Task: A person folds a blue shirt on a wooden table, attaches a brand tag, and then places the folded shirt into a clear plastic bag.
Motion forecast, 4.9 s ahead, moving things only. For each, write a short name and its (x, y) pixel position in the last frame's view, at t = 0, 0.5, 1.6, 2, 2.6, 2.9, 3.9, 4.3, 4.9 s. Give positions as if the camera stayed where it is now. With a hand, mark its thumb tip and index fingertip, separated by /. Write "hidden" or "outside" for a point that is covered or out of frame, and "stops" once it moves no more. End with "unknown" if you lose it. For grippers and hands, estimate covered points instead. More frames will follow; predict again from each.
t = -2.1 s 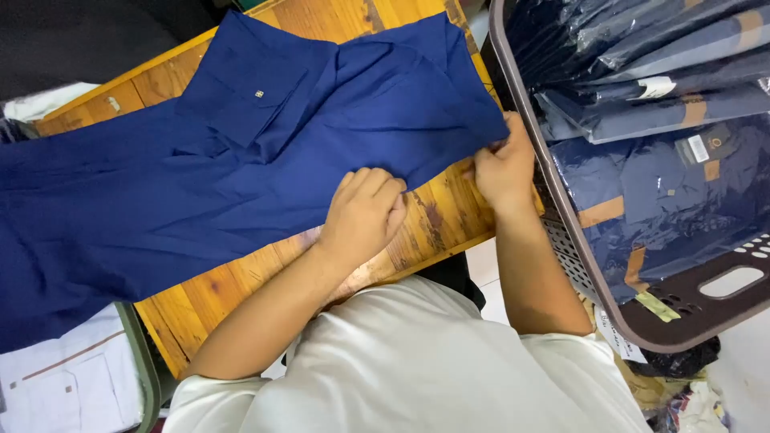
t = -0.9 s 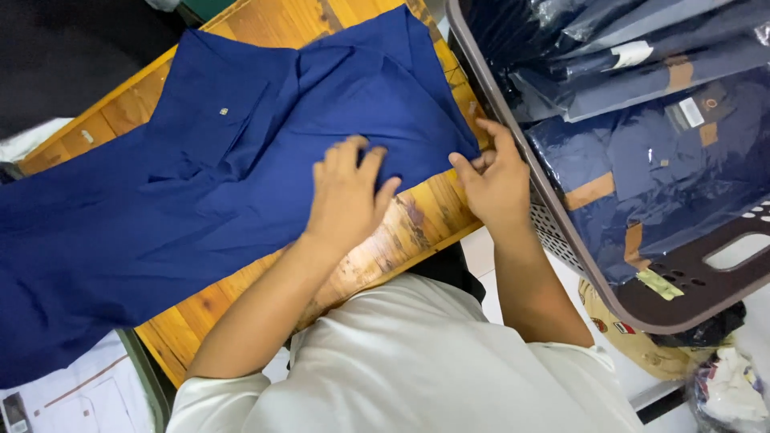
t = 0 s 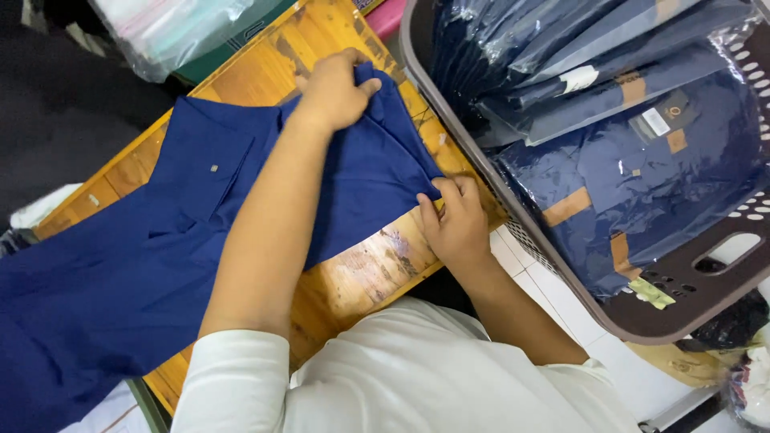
navy blue shirt: (202, 241) (188, 245) (186, 242) (189, 240) (194, 236) (198, 235) (212, 253) (213, 246) (192, 262)
left hand: (377, 82)/(367, 64) (362, 81)/(360, 70) (359, 102)/(366, 85) (370, 92)/(374, 40) (393, 107)/(404, 102) (395, 104)/(405, 98) (352, 253)/(351, 242) (269, 286)/(266, 261) (244, 294)/(247, 301)
right hand: (423, 197)/(432, 182) (430, 197)/(439, 197) (435, 197)/(431, 186) (440, 188)/(430, 163) (430, 194)/(428, 175) (441, 176)/(440, 175) (435, 170)/(422, 160) (429, 182)/(431, 172) (432, 142)/(425, 145)

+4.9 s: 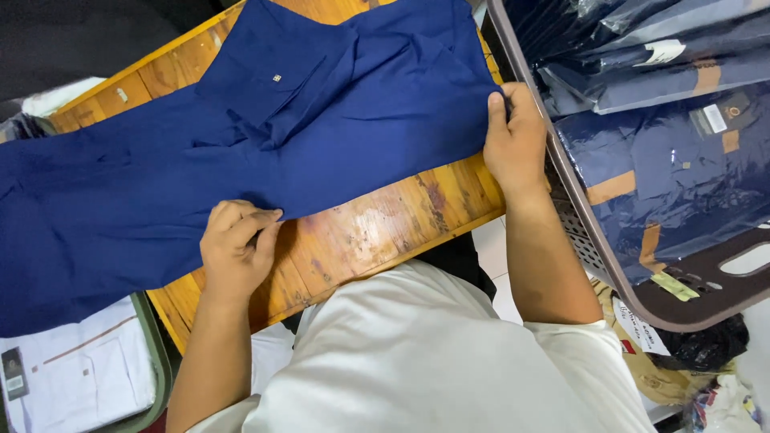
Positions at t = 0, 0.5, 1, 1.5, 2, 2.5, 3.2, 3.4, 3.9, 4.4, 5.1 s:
navy blue shirt: (235, 166) (237, 172) (244, 178) (248, 180) (258, 176) (258, 182) (257, 178) (262, 180) (238, 167) (217, 175) (230, 174)
left hand: (279, 213)/(281, 221) (279, 231)/(281, 233) (429, 229)/(406, 162) (365, 79)/(375, 77) (398, 105)/(411, 85) (471, 209)/(484, 148) (475, 184)/(498, 147) (476, 192)/(499, 141) (332, 169)/(339, 135) (214, 224)/(167, 193) (251, 211)/(205, 173)
right hand: (501, 91)/(491, 95) (516, 88)/(507, 98) (478, 136)/(497, 99) (441, 149)/(451, 139) (443, 120)/(466, 93) (513, 154)/(482, 169) (499, 161)/(517, 153) (492, 162)/(494, 150) (438, 183)/(464, 153) (384, 165)/(382, 105) (356, 143)/(351, 98)

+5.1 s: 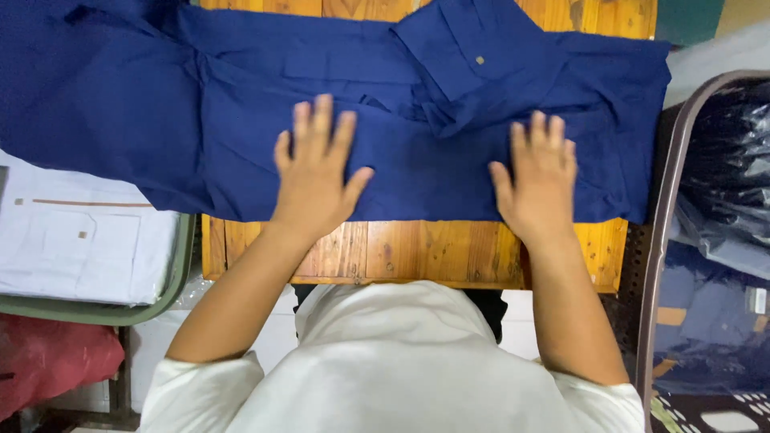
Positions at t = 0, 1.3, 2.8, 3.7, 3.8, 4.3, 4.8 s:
navy blue shirt: (367, 126) (373, 115) (371, 122) (388, 123) (390, 123) (399, 123) (412, 129)
left hand: (369, 173)/(351, 114) (319, 170)/(306, 110) (492, 221)/(501, 193) (455, 222)/(489, 197) (456, 223)/(490, 198) (465, 217)/(488, 202) (478, 188)/(499, 181)
right hand: (494, 165)/(516, 125) (550, 205)/(567, 159) (561, 203)/(589, 155) (559, 255)/(571, 220) (558, 241)/(572, 216) (561, 228)/(583, 191) (578, 193)/(588, 183)

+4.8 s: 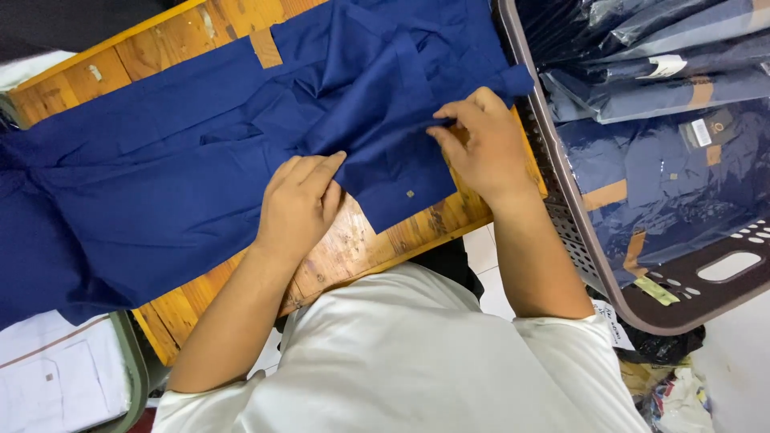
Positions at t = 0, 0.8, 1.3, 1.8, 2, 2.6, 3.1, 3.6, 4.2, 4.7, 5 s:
navy blue shirt: (231, 154) (224, 155) (234, 153) (230, 157) (226, 154) (197, 162) (194, 163) (204, 157) (206, 155) stops
left hand: (332, 173)/(345, 157) (345, 201)/(356, 188) (385, 207)/(384, 186) (402, 235)/(404, 177) (382, 210)/(393, 183) (266, 127)/(273, 105) (263, 111)/(262, 101) (305, 163)/(284, 119) (311, 175)/(311, 172) (305, 176)/(317, 171) (305, 176)/(312, 172)
right hand: (435, 127)/(436, 113) (463, 159)/(461, 148) (525, 150)/(541, 152) (438, 162)/(457, 114) (434, 159)/(463, 118) (407, 86)/(402, 78) (395, 51)/(386, 30) (420, 100)/(407, 68) (431, 113)/(424, 109) (432, 126)/(436, 102) (438, 137)/(430, 123)

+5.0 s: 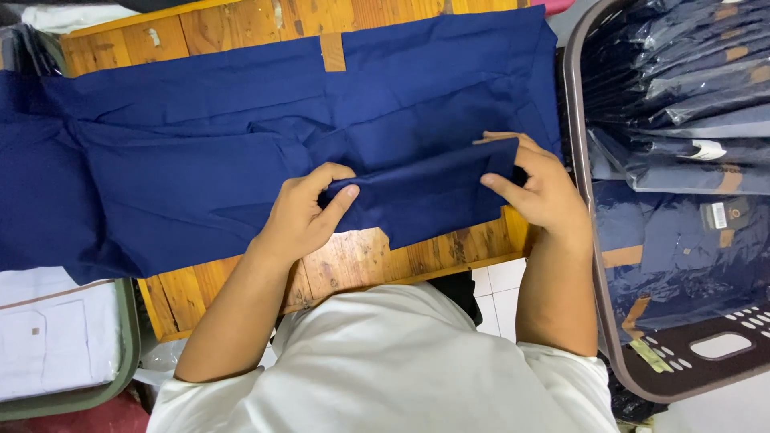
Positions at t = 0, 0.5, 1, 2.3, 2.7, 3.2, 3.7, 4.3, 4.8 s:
left hand: (350, 187)/(359, 185) (338, 145)/(340, 125) (399, 222)/(395, 162) (386, 213)/(401, 197) (387, 222)/(403, 207) (386, 214)/(406, 200) (391, 217)/(409, 202) (389, 227)/(411, 215) (392, 209)/(388, 159)
right hand: (483, 175)/(479, 160) (494, 128)/(495, 128) (415, 205)/(423, 150) (406, 253)/(425, 220) (389, 228)/(419, 221) (402, 259)/(417, 240) (505, 224)/(451, 194) (462, 202)/(445, 187) (412, 181)/(415, 133)

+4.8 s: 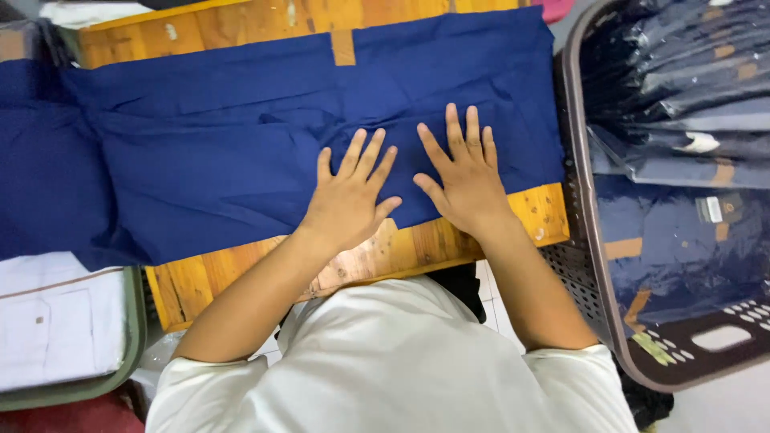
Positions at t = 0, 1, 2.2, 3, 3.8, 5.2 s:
navy blue shirt: (277, 144) (262, 151) (222, 158) (189, 161) (173, 174) (310, 131)
left hand: (398, 199)/(394, 150) (248, 215)/(177, 177) outside outside (20, 205)/(90, 192) (298, 230)/(315, 189)
right hand: (418, 171)/(421, 125) (356, 153)/(358, 105) (257, 117)/(267, 108) (137, 221)/(113, 180) outside/(17, 90) (249, 39)/(262, 57)

